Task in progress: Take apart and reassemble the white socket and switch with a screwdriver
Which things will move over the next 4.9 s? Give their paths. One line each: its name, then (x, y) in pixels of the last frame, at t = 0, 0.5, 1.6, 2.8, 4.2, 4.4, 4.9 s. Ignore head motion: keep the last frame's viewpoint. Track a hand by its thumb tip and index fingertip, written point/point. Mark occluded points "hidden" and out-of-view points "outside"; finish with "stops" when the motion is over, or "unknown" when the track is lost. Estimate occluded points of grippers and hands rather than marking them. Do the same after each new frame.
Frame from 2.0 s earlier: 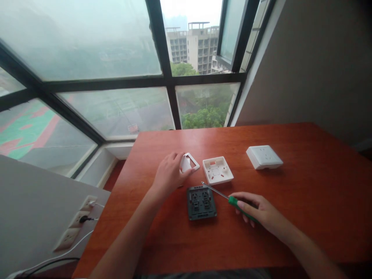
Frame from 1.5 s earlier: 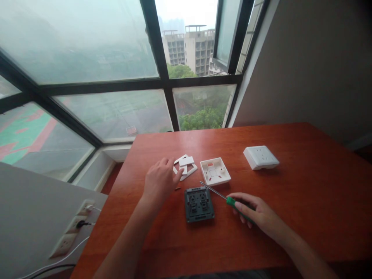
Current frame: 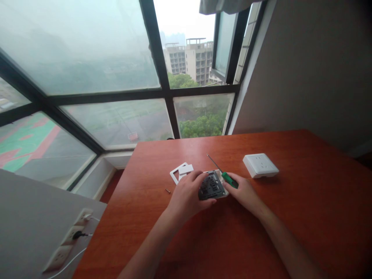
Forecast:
white square back box: (217, 184) (218, 189) (216, 190) (217, 192) stops
small metal screw: (168, 191) (168, 191) (168, 191) (168, 191) (168, 191) (171, 189) (180, 184)
left hand: (212, 202)/(210, 176) (214, 199)/(216, 174) (214, 196)/(216, 177) (214, 198)/(216, 178) (166, 191)/(169, 190) (168, 191)/(169, 195) (176, 190)/(181, 188)

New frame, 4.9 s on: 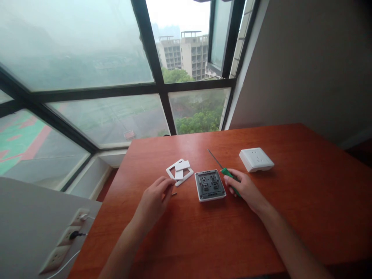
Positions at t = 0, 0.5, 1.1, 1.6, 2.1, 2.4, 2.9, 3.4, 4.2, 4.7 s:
green-handled screwdriver: (225, 171) (245, 190) (243, 200) (247, 190) (240, 179) (240, 170) (258, 167) (259, 173) (256, 174) (254, 176)
small metal screw: (176, 181) (202, 184) (201, 186) (205, 186) (206, 186) (209, 181) hidden hidden hidden hidden
left hand: (173, 187)/(177, 185) (201, 190)/(203, 190) (198, 189)/(201, 190) (201, 189)/(205, 190) (202, 189)/(206, 189) (206, 184)/(211, 184) (215, 178)/(220, 178) (218, 180)/(221, 181) (219, 180)/(221, 183) (220, 181)/(221, 184)
right hand: (223, 176)/(221, 176) (258, 203)/(245, 187) (256, 209)/(245, 199) (260, 196)/(251, 184) (246, 180)/(247, 169) (245, 170)/(249, 152) (267, 156)/(269, 148) (264, 162)/(264, 154) (260, 165)/(259, 156) (259, 166)/(258, 158)

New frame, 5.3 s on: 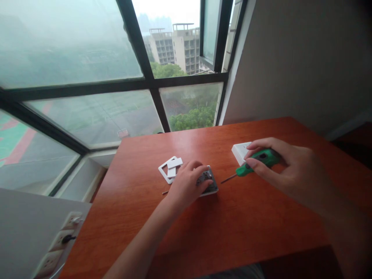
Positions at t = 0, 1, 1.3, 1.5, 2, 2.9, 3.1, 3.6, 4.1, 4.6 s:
green-handled screwdriver: (245, 169) (234, 162) (231, 161) (230, 161) (233, 160) (229, 161) (227, 162) (221, 159) stops
left hand: (209, 182)/(211, 170) (208, 193)/(207, 172) stops
right hand: (251, 160)/(249, 151) (238, 152)/(239, 145) (234, 152)/(236, 145) (234, 152)/(235, 146) (236, 150)/(238, 144) (231, 151)/(234, 146) (227, 152)/(231, 147) (217, 150)/(223, 141) (218, 144)/(225, 140) (223, 151)/(217, 141)

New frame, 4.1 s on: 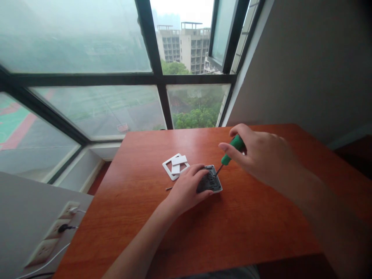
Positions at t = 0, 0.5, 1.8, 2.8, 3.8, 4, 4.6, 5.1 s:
right hand: (227, 144)/(233, 141) (232, 151)/(226, 140) (225, 148)/(231, 139) (227, 154)/(224, 140) (224, 153)/(230, 141) (227, 156)/(224, 142) (222, 152)/(229, 142) (224, 150)/(228, 139)

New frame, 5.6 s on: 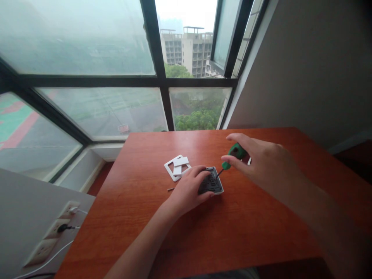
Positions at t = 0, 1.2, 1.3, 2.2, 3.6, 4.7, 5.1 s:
small metal screw: (170, 190) (170, 190) (170, 190) (170, 190) (174, 199) (198, 179) (200, 180)
left hand: (213, 196)/(213, 174) (213, 196)/(214, 174) (213, 196)/(214, 174) (212, 196)/(213, 173) (172, 201)/(174, 197) (195, 179)/(199, 181) (198, 181)/(201, 183)
right hand: (227, 157)/(229, 141) (222, 154)/(236, 149) (222, 154)/(237, 150) (228, 155)/(237, 152) (238, 159)/(241, 156) (237, 160)/(240, 159) (236, 161)/(239, 159)

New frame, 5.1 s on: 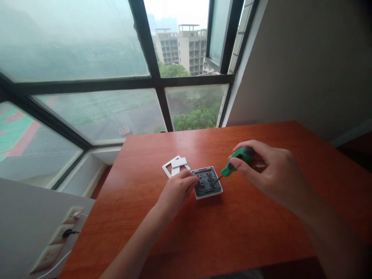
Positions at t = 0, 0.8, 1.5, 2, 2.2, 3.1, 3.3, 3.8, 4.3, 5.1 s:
green-handled screwdriver: (230, 167) (224, 166) (214, 168) (214, 168) (213, 167) (213, 167) (213, 167) (213, 167) (203, 164) (204, 167)
left hand: (197, 182)/(200, 183) (195, 182)/(199, 180) (203, 196)/(201, 173) (203, 196)/(201, 173) (203, 196)/(202, 172) (195, 184)/(198, 183) (195, 184)/(198, 184) (195, 183)/(198, 183) (193, 182)/(198, 177) (204, 198)/(202, 172)
right hand: (233, 161)/(236, 159) (229, 158)/(232, 155) (218, 162)/(221, 157) (217, 162)/(220, 157) (216, 162)/(220, 157) (216, 161)/(220, 156) (216, 161)/(220, 156) (216, 161)/(219, 155) (197, 160)/(199, 148) (203, 161)/(199, 152)

